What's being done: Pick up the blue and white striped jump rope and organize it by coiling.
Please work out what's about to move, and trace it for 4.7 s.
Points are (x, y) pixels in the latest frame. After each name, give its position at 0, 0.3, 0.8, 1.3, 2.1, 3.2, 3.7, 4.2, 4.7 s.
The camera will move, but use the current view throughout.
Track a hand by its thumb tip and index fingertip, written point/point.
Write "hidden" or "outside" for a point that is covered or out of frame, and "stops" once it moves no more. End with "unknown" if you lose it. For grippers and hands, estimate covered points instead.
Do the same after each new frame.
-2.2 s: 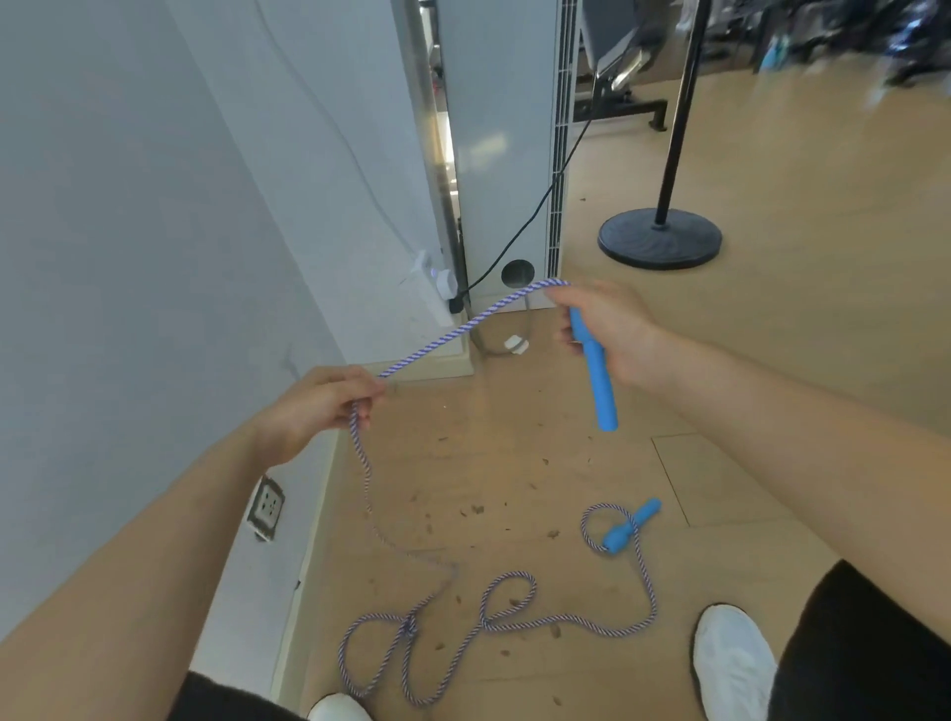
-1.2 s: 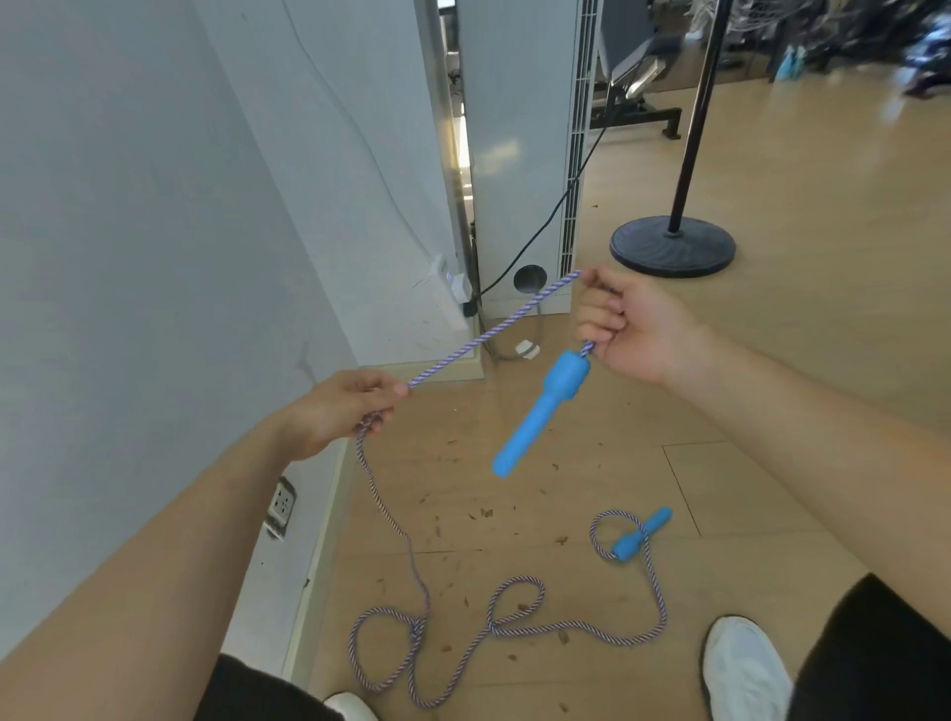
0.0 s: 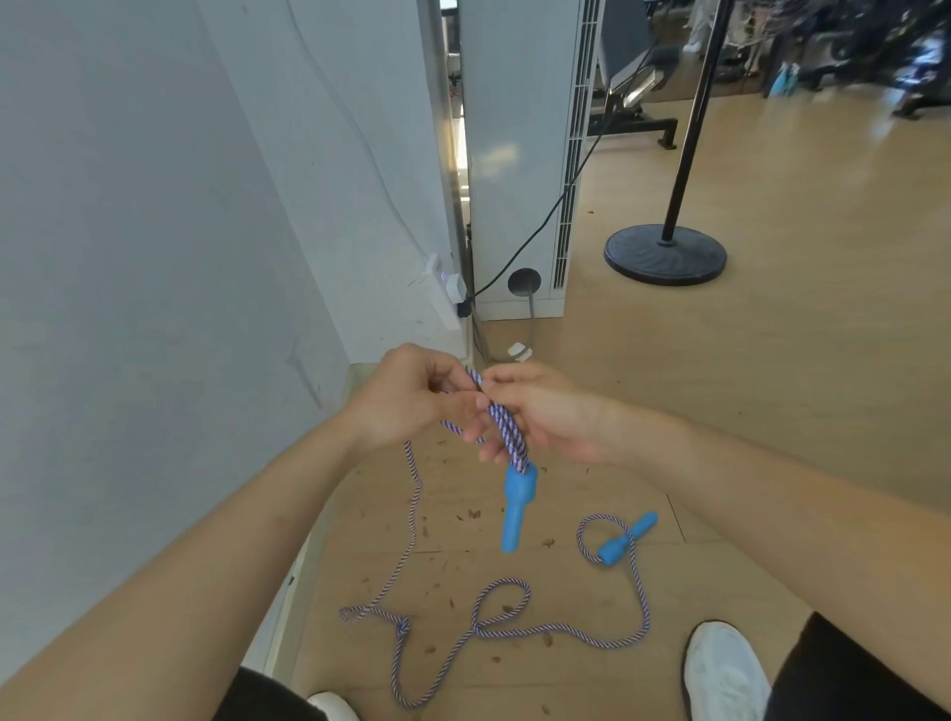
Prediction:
blue and white striped jump rope: (505, 431) (492, 458) (555, 321) (557, 361) (501, 443) (573, 352) (493, 431) (501, 396) (504, 427)
left hand: (486, 401)/(473, 401) (471, 393)/(442, 389) (346, 364)/(343, 379) (420, 408)/(428, 407) (465, 378)/(454, 371) (390, 382)/(376, 396) (479, 368)/(467, 399) (436, 388)/(452, 385) (459, 395)/(460, 394)
right hand: (480, 392)/(469, 410) (474, 390)/(489, 415) (603, 273)/(604, 292) (551, 311)/(540, 319) (468, 405)/(461, 412) (587, 298)/(582, 301) (471, 366)/(461, 394) (494, 365)/(494, 362) (471, 387)/(482, 393)

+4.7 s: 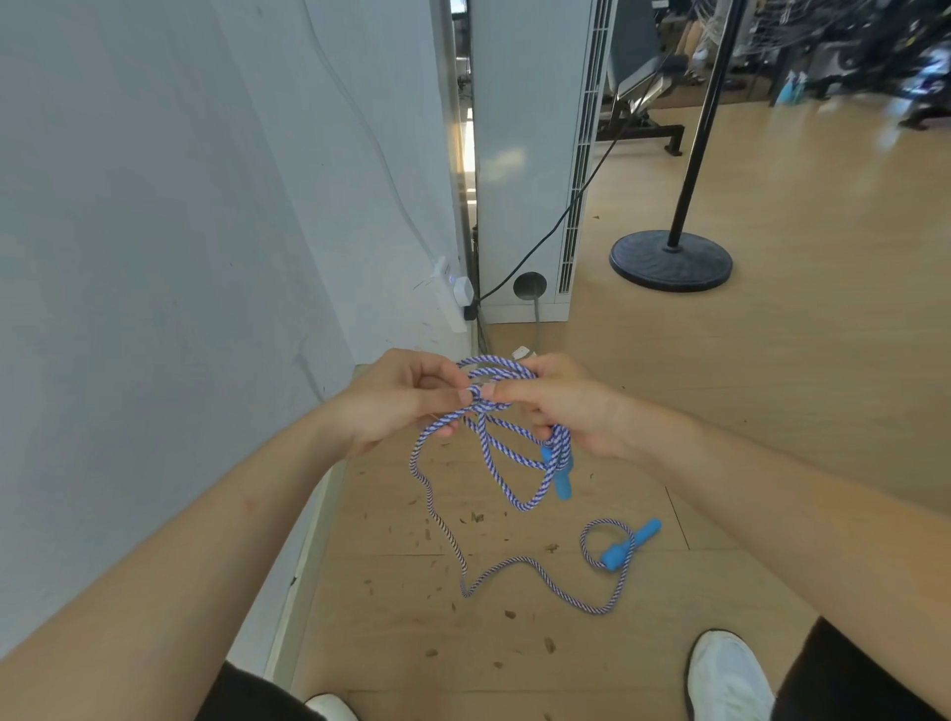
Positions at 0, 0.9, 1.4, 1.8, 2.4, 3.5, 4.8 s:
blue and white striped jump rope: (513, 431) (510, 429) (517, 420) (510, 414) (516, 409) (534, 426) (529, 421)
left hand: (468, 398)/(469, 397) (478, 384)/(474, 386) (482, 353)/(476, 364) (418, 406)/(422, 388) (483, 406)/(487, 381) (492, 412)/(494, 393) (488, 407)/(491, 391)
right hand: (480, 391)/(492, 397) (488, 398)/(498, 402) (501, 381)/(511, 377) (521, 392)/(530, 377) (513, 381)/(537, 369) (515, 384)/(523, 376) (507, 375)/(504, 384)

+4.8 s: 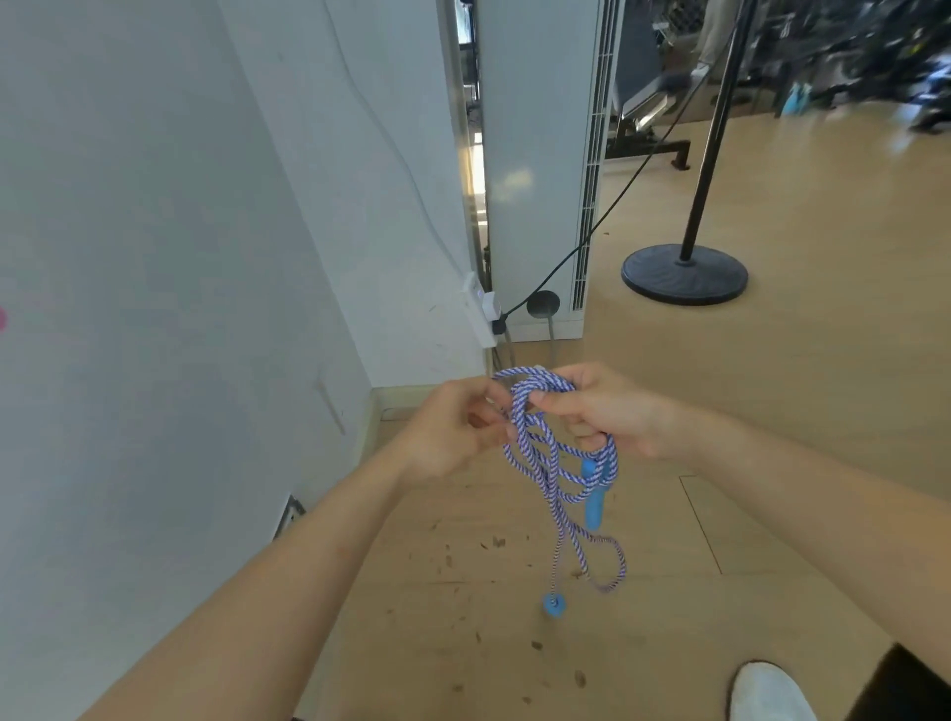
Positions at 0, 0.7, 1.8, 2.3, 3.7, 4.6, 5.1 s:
blue and white striped jump rope: (553, 446) (553, 422) (537, 409) (543, 438) (538, 457) (540, 409) (618, 349)
left hand: (511, 432)/(513, 416) (417, 394)/(423, 385) (436, 340)/(446, 344) (511, 433)/(504, 420) (464, 376)/(455, 391) (532, 441)/(528, 453) (440, 435)/(435, 445)
right hand: (529, 400)/(526, 409) (542, 391)/(542, 395) (557, 403)/(556, 403) (547, 424)/(538, 408) (535, 432)/(534, 419) (564, 320)/(586, 341) (689, 279)/(703, 298)

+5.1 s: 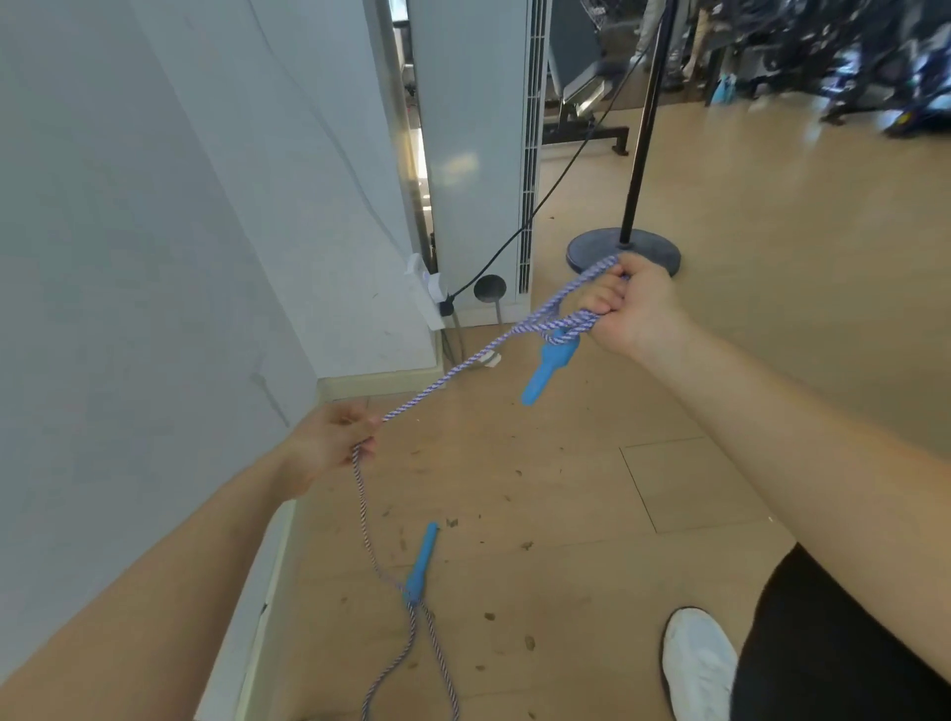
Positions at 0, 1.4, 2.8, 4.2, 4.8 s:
blue and white striped jump rope: (547, 327) (475, 451) (471, 445) (550, 369) (478, 421)
left hand: (380, 420)/(375, 431) (425, 446)/(426, 434) (456, 415)/(441, 419) (369, 403)/(363, 410) (466, 418)/(453, 426)
right hand: (609, 259)/(620, 276) (444, 410)/(445, 418) (443, 390)/(436, 412) (578, 317)/(576, 322) (453, 376)/(447, 385)

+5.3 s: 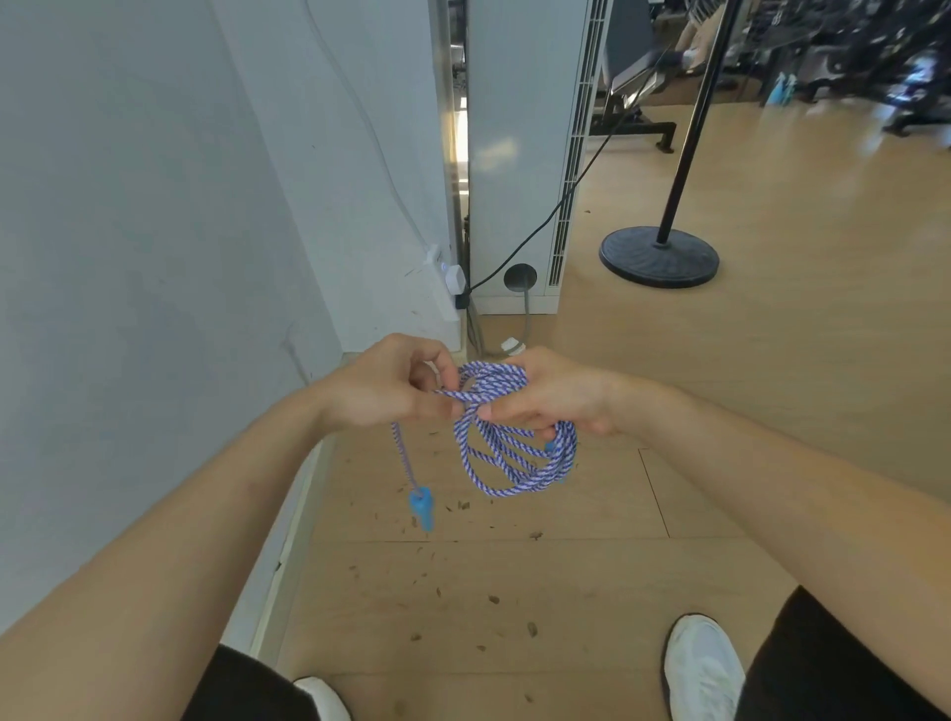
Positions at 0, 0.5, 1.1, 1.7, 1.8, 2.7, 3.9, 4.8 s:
blue and white striped jump rope: (505, 431) (536, 346) (482, 389) (490, 414) (487, 409) (475, 387) (505, 398) (520, 389)
left hand: (463, 409)/(450, 396) (376, 360)/(374, 367) (462, 371)/(473, 363) (468, 401)/(474, 394) (469, 381)/(467, 388) (440, 351)/(445, 355) (384, 416)/(365, 429) (450, 386)/(458, 397)
right hand: (478, 417)/(496, 413) (561, 282)/(579, 301) (479, 335)/(521, 362) (479, 382)/(510, 397) (477, 377)/(475, 378) (461, 438)/(458, 444) (518, 443)/(557, 425) (498, 406)/(526, 416)

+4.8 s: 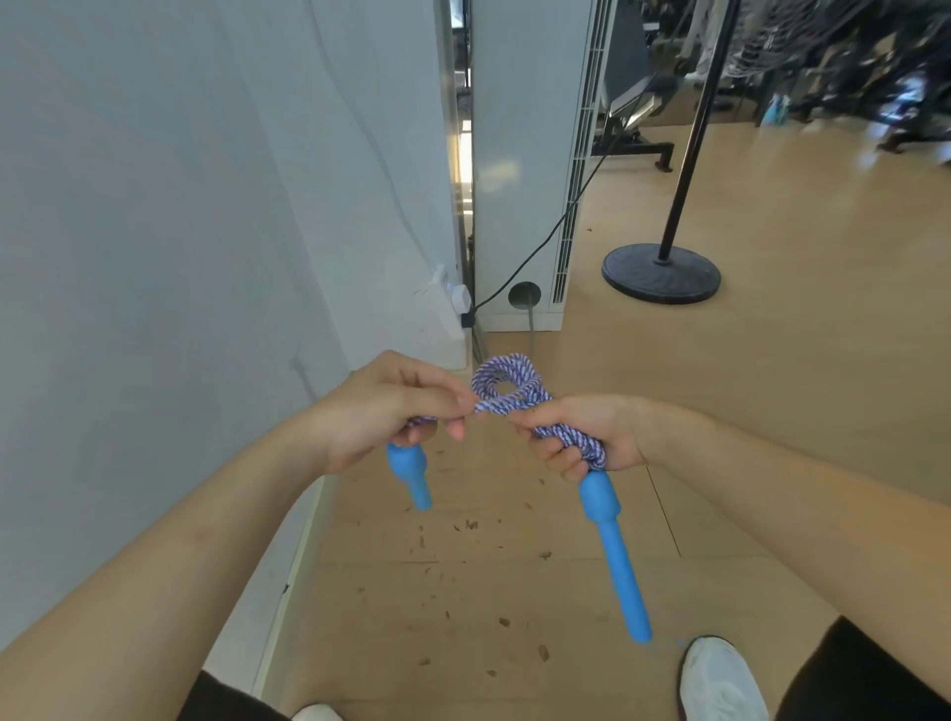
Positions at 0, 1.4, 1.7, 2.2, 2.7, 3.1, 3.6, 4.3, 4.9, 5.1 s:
blue and white striped jump rope: (532, 409) (507, 478) (535, 417) (526, 381) (567, 328) (565, 338) (512, 388) (503, 417) (525, 413) (523, 416)
left hand: (464, 407)/(472, 417) (471, 375)/(463, 380) (490, 387)/(496, 388) (515, 415)/(522, 405) (499, 428)/(509, 397) (404, 343)/(393, 333) (445, 327)/(450, 328) (463, 354)/(454, 337) (528, 469)/(504, 327) (533, 462)/(496, 322)
right hand: (509, 425)/(537, 435) (518, 519)/(542, 505) (518, 440)/(547, 445) (511, 353)/(533, 389) (566, 328)/(587, 339) (562, 342)/(574, 345) (508, 397)/(493, 372) (482, 401)/(475, 408) (500, 382)/(493, 405) (495, 382)/(487, 402)

